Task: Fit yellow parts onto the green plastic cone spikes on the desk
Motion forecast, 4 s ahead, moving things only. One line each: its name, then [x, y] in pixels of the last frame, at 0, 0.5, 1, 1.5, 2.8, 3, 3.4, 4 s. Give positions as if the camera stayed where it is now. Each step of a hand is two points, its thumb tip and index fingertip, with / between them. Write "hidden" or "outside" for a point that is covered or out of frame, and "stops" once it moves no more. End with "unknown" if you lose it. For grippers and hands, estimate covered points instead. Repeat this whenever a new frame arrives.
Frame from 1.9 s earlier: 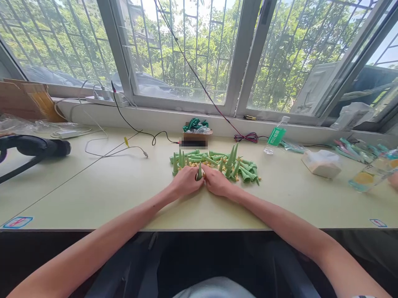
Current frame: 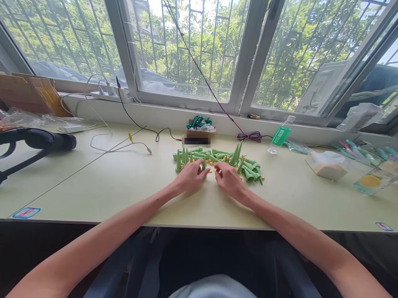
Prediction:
short green plastic cone spike: [204, 166] [204, 166] [204, 168] [204, 166] [204, 174] [204, 174] [204, 167] [204, 166]
left hand: [209, 169]/[203, 173] [209, 169]/[202, 174] [208, 176]/[203, 175] [209, 172]/[205, 165] [208, 162]/[205, 166] [207, 162]/[205, 158] [208, 173]/[205, 174] [208, 171]/[204, 174]

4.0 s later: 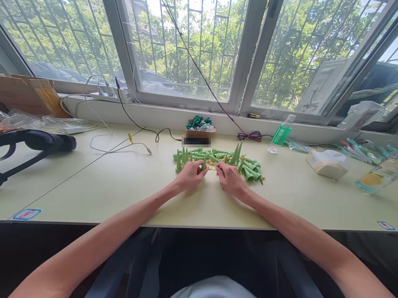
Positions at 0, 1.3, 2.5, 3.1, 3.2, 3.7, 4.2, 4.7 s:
right hand: [218, 167]/[216, 174] [214, 168]/[213, 169] [214, 167]/[215, 172] [215, 165]/[216, 169] [215, 165]/[216, 170] [214, 166]/[217, 174] [214, 166]/[217, 176] [211, 173]/[210, 178]

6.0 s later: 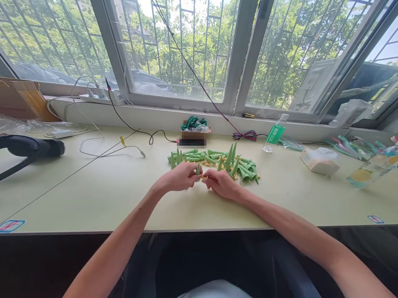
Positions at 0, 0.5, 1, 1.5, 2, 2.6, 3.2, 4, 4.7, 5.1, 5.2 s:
right hand: [204, 180]/[205, 184] [205, 177]/[206, 178] [205, 177]/[209, 177] [207, 178]/[207, 179] [206, 175]/[209, 181] [207, 174]/[208, 177] [206, 171]/[212, 181] [205, 174]/[207, 175] [205, 177]/[208, 178] [206, 174]/[211, 182] [205, 176]/[209, 179]

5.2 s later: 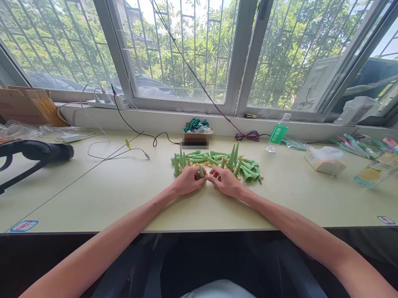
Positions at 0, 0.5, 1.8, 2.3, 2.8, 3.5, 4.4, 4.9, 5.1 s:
left hand: [206, 179]/[206, 179] [206, 180]/[205, 180] [205, 180]/[205, 180] [204, 181]/[205, 181] [204, 182]/[205, 182] [203, 180]/[208, 181] [204, 178]/[205, 179] [205, 175]/[196, 180] [205, 174]/[195, 179]

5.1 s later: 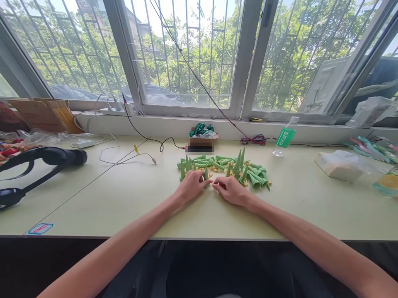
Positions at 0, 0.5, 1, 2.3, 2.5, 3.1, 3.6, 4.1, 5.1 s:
short green plastic cone spike: [206, 174] [206, 172] [196, 171] stops
long green plastic cone spike: hidden hidden hidden [201, 153] [215, 168] [213, 171] [212, 172] [213, 164] [174, 158]
left hand: [212, 179]/[201, 184] [212, 173]/[206, 174] [172, 150]/[176, 155] [199, 165]/[196, 161] [212, 178]/[210, 173] [213, 178]/[209, 176] [212, 177]/[209, 175] [209, 174]/[207, 170] [176, 161]/[176, 167]
right hand: [214, 185]/[216, 191] [214, 188]/[213, 189] [213, 192]/[210, 188] [213, 187]/[206, 180] [213, 188]/[207, 183] [213, 185]/[214, 182] [215, 184]/[216, 180] [214, 187]/[213, 182] [198, 189]/[198, 179]

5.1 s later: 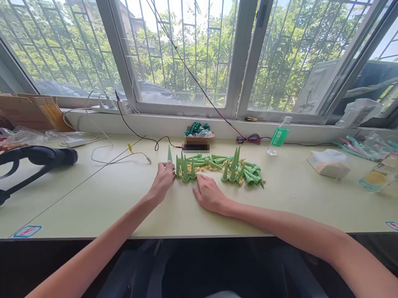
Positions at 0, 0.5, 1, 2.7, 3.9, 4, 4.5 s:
long green plastic cone spike: [170, 157] [174, 156] [169, 151] [207, 156] stops
left hand: [171, 160]/[171, 166] [175, 158]/[175, 164] [169, 154]/[170, 160] [206, 165]/[205, 165] [203, 167]/[205, 167] stops

